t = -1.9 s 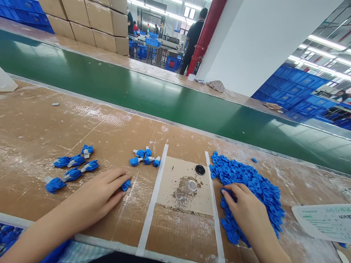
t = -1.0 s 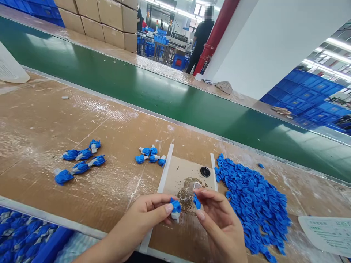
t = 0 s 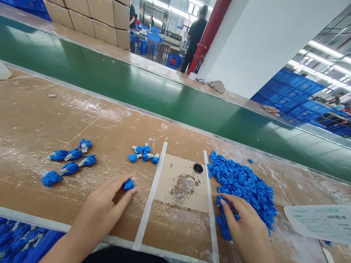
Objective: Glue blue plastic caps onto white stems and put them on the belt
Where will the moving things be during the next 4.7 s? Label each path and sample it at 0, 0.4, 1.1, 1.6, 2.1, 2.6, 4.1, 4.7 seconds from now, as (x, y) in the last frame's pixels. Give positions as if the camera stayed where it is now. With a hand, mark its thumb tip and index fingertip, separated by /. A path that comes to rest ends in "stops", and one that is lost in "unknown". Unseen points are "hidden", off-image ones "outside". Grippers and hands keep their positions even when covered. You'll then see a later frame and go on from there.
blue and white plastic stem piece: (129, 185) (117, 175) (95, 159) stops
blue and white plastic stem piece: (133, 157) (133, 157) (129, 163) (132, 175) (157, 196) (166, 208) (98, 166) (98, 166)
blue and white plastic stem piece: (155, 159) (155, 159) (155, 159) (155, 159) (155, 159) (155, 159) (155, 159) (157, 177)
blue plastic cap: hidden (220, 195) (203, 208) (201, 193) (186, 193) (177, 204) hidden hidden
left hand: (133, 189)/(134, 179) (108, 163)/(111, 150) (123, 164)/(133, 158) (129, 176)/(137, 176) (160, 203)/(160, 190) (171, 213)/(170, 198) (149, 163)/(154, 160) (156, 183)/(155, 179)
right hand: (223, 200)/(219, 196) (223, 198)/(217, 194) (203, 211)/(201, 203) (202, 201)/(201, 183) (188, 199)/(189, 180) (178, 213)/(182, 191) (207, 197)/(203, 198) (209, 201)/(196, 193)

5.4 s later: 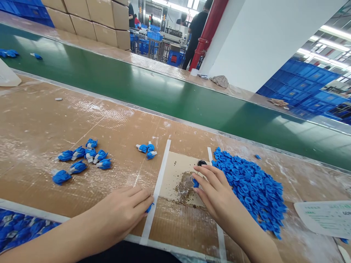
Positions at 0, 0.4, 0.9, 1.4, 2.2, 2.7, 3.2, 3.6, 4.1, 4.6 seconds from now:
blue and white plastic stem piece: (149, 207) (157, 205) (167, 207) (134, 181) (110, 160) stops
blue and white plastic stem piece: (151, 154) (151, 154) (151, 154) (151, 154) (150, 158) (149, 160) (152, 177) (161, 193) (176, 201) (169, 200)
blue plastic cap: (195, 183) (193, 200) (172, 210) hidden hidden hidden hidden hidden hidden hidden
blue plastic cap: hidden hidden hidden hidden (219, 214) (213, 213) (218, 206) (194, 182) (187, 202) hidden
left hand: (144, 208)/(156, 202) (161, 217)/(158, 207) (175, 219)/(167, 209) (136, 186)/(134, 181) (145, 157)/(153, 160) (151, 162)/(152, 163) (157, 179)/(157, 174) (162, 190)/(163, 184) (177, 203)/(175, 189) (177, 204)/(171, 190)
right hand: (198, 187)/(192, 177) (194, 205)/(188, 190) (174, 220)/(169, 201) (222, 217)/(218, 207) (225, 223)/(219, 211) (219, 217)/(213, 211) (217, 210)/(217, 200) (196, 186)/(192, 174) (188, 208)/(194, 187) (176, 216)/(176, 194)

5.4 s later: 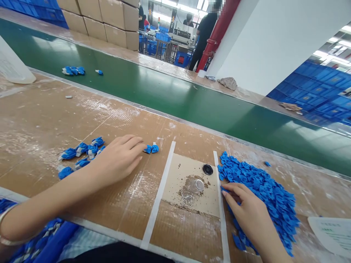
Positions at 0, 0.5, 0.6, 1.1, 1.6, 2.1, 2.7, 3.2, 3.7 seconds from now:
blue and white plastic stem piece: (136, 179) (116, 165) (116, 165) (116, 165) (116, 165) (116, 165) (116, 165) hidden hidden
blue and white plastic stem piece: (155, 148) (157, 164) (158, 168) (161, 193) (167, 204) (179, 213) (140, 182) hidden hidden
blue plastic cap: hidden hidden hidden (224, 196) (198, 188) (186, 209) hidden hidden hidden
left hand: (139, 154)/(146, 150) (158, 152)/(162, 153) (160, 156)/(164, 155) (164, 191)/(167, 181) (169, 194)/(170, 192) (181, 202)/(178, 191) (141, 185)/(145, 176) (139, 155)/(144, 150) (146, 151)/(148, 150)
right hand: (228, 191)/(221, 189) (237, 206)/(215, 193) (234, 203)/(215, 193) (227, 197)/(217, 191) (200, 194)/(196, 180) (190, 218)/(194, 197) (230, 208)/(227, 201) (230, 199)/(220, 195) (227, 201)/(220, 200)

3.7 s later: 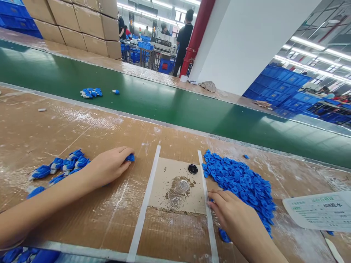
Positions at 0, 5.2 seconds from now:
right hand: (212, 199)/(206, 199) (247, 230)/(236, 222)

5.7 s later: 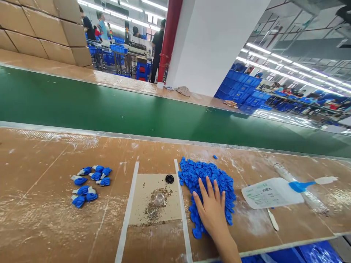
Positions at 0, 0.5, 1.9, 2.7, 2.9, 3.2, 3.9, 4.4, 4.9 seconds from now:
blue and white plastic stem piece: hidden hidden (141, 203) (146, 211) (145, 213) (145, 215) (131, 212) (42, 215) (47, 199)
blue plastic cap: hidden hidden (175, 200) (154, 211) (154, 213) (149, 215) hidden hidden hidden
right hand: (196, 194)/(199, 180) (182, 188)/(178, 189) (177, 202)/(174, 195) (155, 219)/(154, 205) (156, 219)/(155, 206) (149, 222)/(149, 209) (171, 211)/(169, 202) (191, 208)/(188, 202) (175, 207)/(174, 192)

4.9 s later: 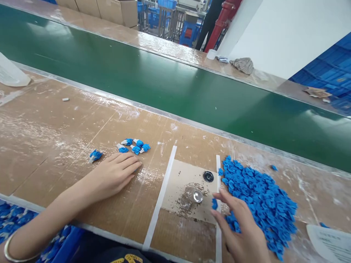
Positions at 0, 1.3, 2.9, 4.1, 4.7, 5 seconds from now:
blue and white plastic stem piece: hidden (174, 207) hidden (82, 149) stops
blue and white plastic stem piece: (121, 168) (121, 168) (121, 168) (155, 197) (168, 202) (168, 202)
blue plastic cap: (214, 204) (191, 214) hidden hidden hidden hidden
blue plastic cap: hidden hidden (228, 211) (221, 199) (221, 203) hidden
left hand: (133, 172)/(140, 166) (177, 212)/(178, 197) unknown
right hand: (216, 208)/(217, 191) (191, 222)/(197, 203) (227, 218)/(222, 208) (227, 211)/(217, 202) (227, 213)/(219, 202) (229, 213)/(217, 202)

